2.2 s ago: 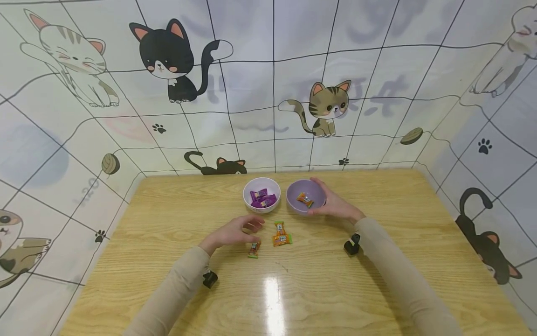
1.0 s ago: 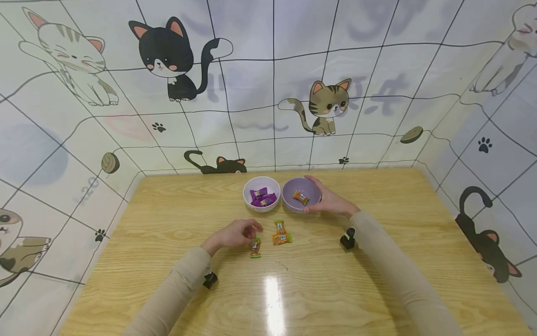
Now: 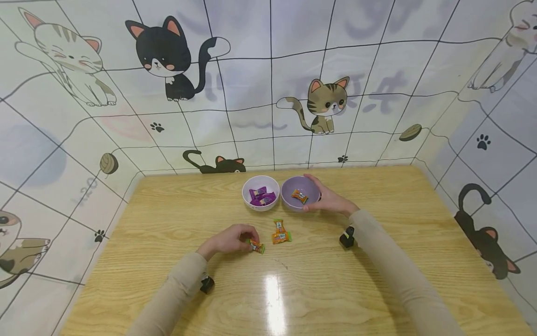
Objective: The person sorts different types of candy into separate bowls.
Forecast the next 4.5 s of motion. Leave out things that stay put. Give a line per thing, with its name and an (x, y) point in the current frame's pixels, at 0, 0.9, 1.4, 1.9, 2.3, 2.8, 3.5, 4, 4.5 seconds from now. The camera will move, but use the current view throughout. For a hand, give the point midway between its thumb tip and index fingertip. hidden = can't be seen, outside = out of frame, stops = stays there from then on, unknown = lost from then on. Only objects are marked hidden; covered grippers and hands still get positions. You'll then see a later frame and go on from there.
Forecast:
orange and green wrapped candy: (256, 246) (261, 229) (267, 214) (276, 198) (287, 188) (299, 199) stops
left hand: (259, 247) (264, 230) (270, 216) (281, 200) (289, 189) (291, 188) (281, 196) (277, 209) (282, 224)

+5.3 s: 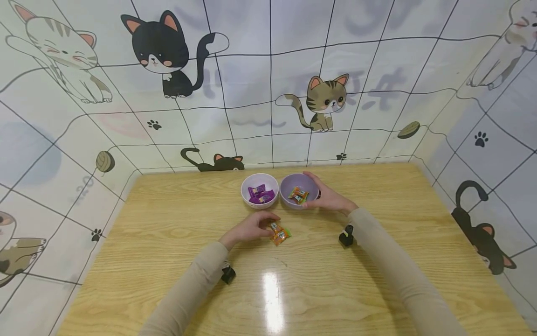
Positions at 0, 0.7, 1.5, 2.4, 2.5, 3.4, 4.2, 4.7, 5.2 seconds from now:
orange and green wrapped candy: (274, 227) (273, 228) (274, 227) (283, 214) (284, 210) (295, 193) (299, 191) hidden hidden
left hand: (280, 227) (278, 230) (279, 229) (288, 216) (289, 213) (297, 195) (295, 196) (299, 211) (293, 225)

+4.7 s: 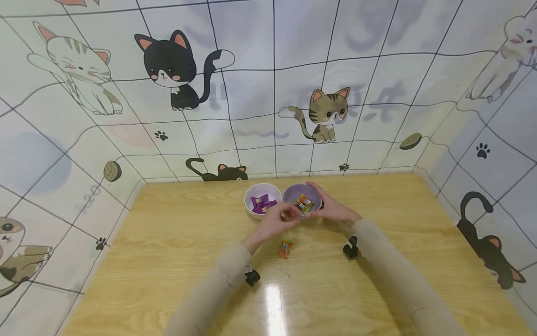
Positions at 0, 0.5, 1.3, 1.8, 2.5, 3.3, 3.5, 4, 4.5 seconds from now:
orange and green wrapped candy: (285, 248) (285, 248) (285, 246) (286, 244) (286, 240) (289, 230) (292, 222) (290, 205) (300, 203)
left hand: (302, 219) (296, 234) (290, 249) (287, 248) (288, 243) (293, 233) (294, 225) (293, 206) (295, 199)

